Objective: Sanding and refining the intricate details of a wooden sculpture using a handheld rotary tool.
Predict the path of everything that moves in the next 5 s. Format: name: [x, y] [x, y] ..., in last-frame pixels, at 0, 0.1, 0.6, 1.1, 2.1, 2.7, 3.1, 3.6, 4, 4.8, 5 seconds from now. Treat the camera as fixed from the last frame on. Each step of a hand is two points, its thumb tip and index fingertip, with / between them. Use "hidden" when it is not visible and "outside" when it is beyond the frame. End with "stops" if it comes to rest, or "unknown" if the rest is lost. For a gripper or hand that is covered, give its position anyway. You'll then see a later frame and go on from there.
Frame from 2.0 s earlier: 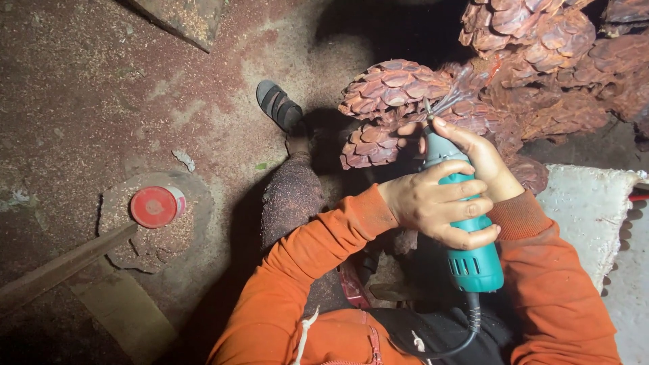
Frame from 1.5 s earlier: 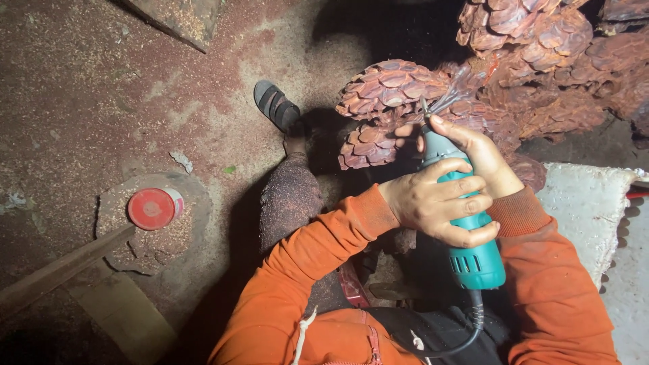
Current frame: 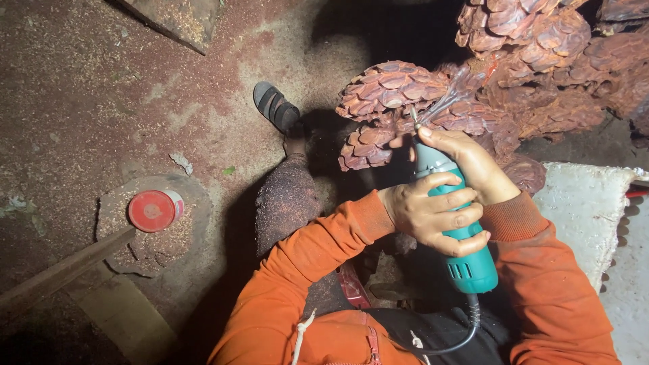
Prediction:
teal corded rotary tool: [452, 217] [448, 216] [443, 212] [447, 214] [467, 239] [424, 162] [426, 152] [423, 149] [421, 153] [397, 145] [397, 145]
left hand: [480, 220]/[487, 236] [473, 219]/[481, 235] [468, 213]/[475, 230] [472, 217]/[478, 232] [475, 244]/[490, 253] [430, 153]/[445, 155] [433, 142]/[447, 146] [432, 138]/[446, 139] [426, 140]/[440, 138] [401, 125]/[415, 125] [402, 127]/[414, 126]
right hand: [419, 131]/[421, 153] [415, 130]/[417, 154] [410, 122]/[418, 148] [411, 124]/[419, 151] [488, 142]/[461, 165] [449, 64]/[431, 70] [451, 52]/[429, 54] [443, 45]/[424, 54] [441, 52]/[428, 68] [442, 38]/[423, 60] [441, 35]/[419, 64]

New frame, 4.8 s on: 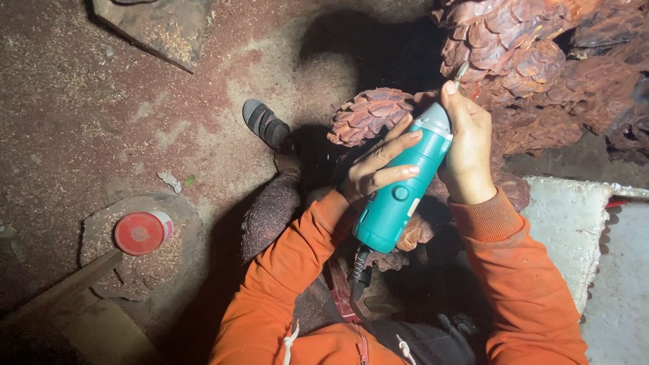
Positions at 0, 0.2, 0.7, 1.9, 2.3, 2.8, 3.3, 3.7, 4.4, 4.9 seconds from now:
teal corded rotary tool: [404, 182] [404, 182] [403, 182] [447, 194] [450, 195] [447, 195] [448, 194] [456, 198] [457, 200] [451, 197]
left hand: [408, 163]/[422, 166] [410, 166]/[422, 167] [406, 168]/[420, 166] [449, 186]/[465, 190] [453, 184]/[468, 190] [454, 183]/[468, 189] [456, 183]/[469, 187] [464, 191]/[478, 197] stops
right hand: [449, 81]/[429, 100] [448, 79]/[426, 104] [443, 81]/[432, 113] [461, 95]/[437, 109] [449, 92]/[440, 119] [450, 92]/[443, 119] [450, 91]/[444, 120] [459, 95]/[451, 121] [454, 102]/[446, 126] [463, 104]/[433, 109]

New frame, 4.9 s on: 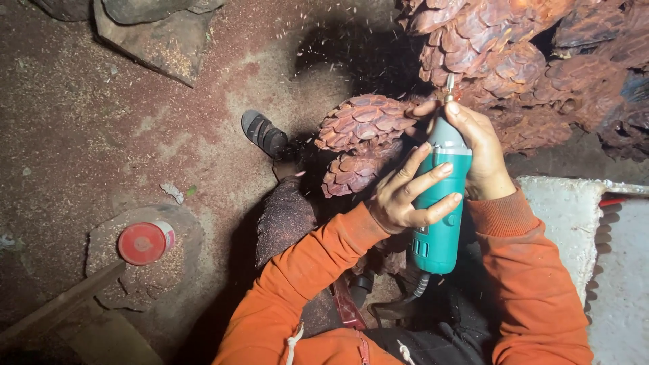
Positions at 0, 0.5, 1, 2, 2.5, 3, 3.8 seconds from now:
teal corded rotary tool: [441, 197] [437, 196] [437, 196] [447, 195] [457, 204] [458, 195] [453, 193]
left hand: [449, 189]/[464, 195] [444, 187]/[459, 194] [447, 186]/[461, 192] [450, 188]/[468, 194] [461, 199]/[478, 205] [465, 187]/[483, 193] [462, 186]/[482, 193]
right hand: [449, 105]/[422, 110] [443, 101]/[421, 111] [446, 96]/[432, 112] [456, 98]/[428, 106] [460, 113]/[430, 115] [455, 99]/[428, 104] [456, 100]/[429, 105]

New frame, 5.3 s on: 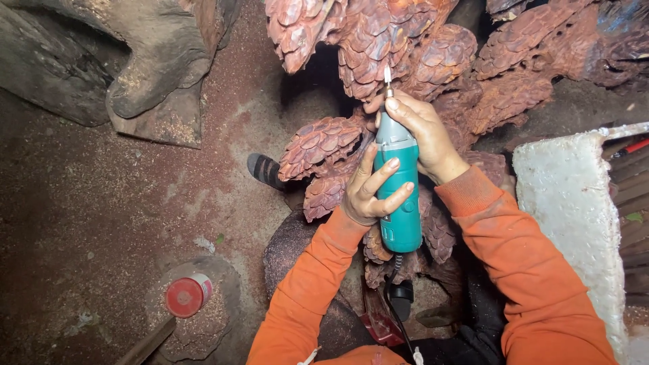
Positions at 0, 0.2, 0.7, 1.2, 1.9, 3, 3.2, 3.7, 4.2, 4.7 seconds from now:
teal corded rotary tool: [398, 182] [395, 183] [398, 178] [406, 198] [366, 218] [385, 209] [389, 211] [387, 219] [337, 216] [349, 212]
left hand: [398, 179]/[419, 188] [397, 179]/[418, 188] [402, 174]/[421, 182] [417, 196]/[429, 201] [379, 211]/[377, 203] [383, 194]/[387, 193] [385, 194]/[389, 193] [388, 208]/[393, 206] [344, 207]/[353, 208] [359, 196]/[359, 198]
right hand: [388, 107]/[372, 123] [382, 105]/[366, 123] [390, 96]/[370, 109] [391, 107]/[378, 133] [372, 113]/[348, 129] [378, 96]/[351, 112] [380, 98]/[352, 116] [390, 112]/[357, 128] [316, 119]/[323, 156] [314, 120]/[325, 155]

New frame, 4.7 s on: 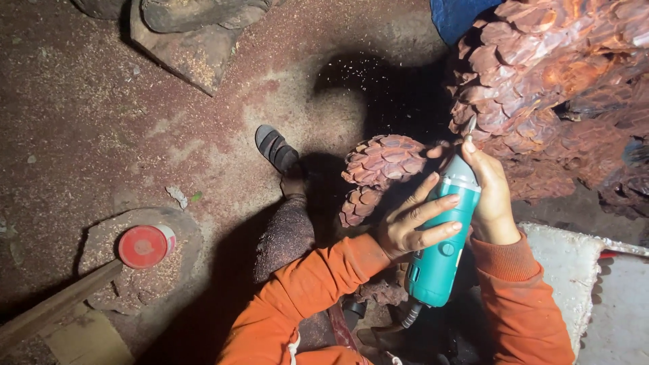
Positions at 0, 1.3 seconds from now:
right hand: [457, 136]/[446, 172] [465, 144]/[438, 158]

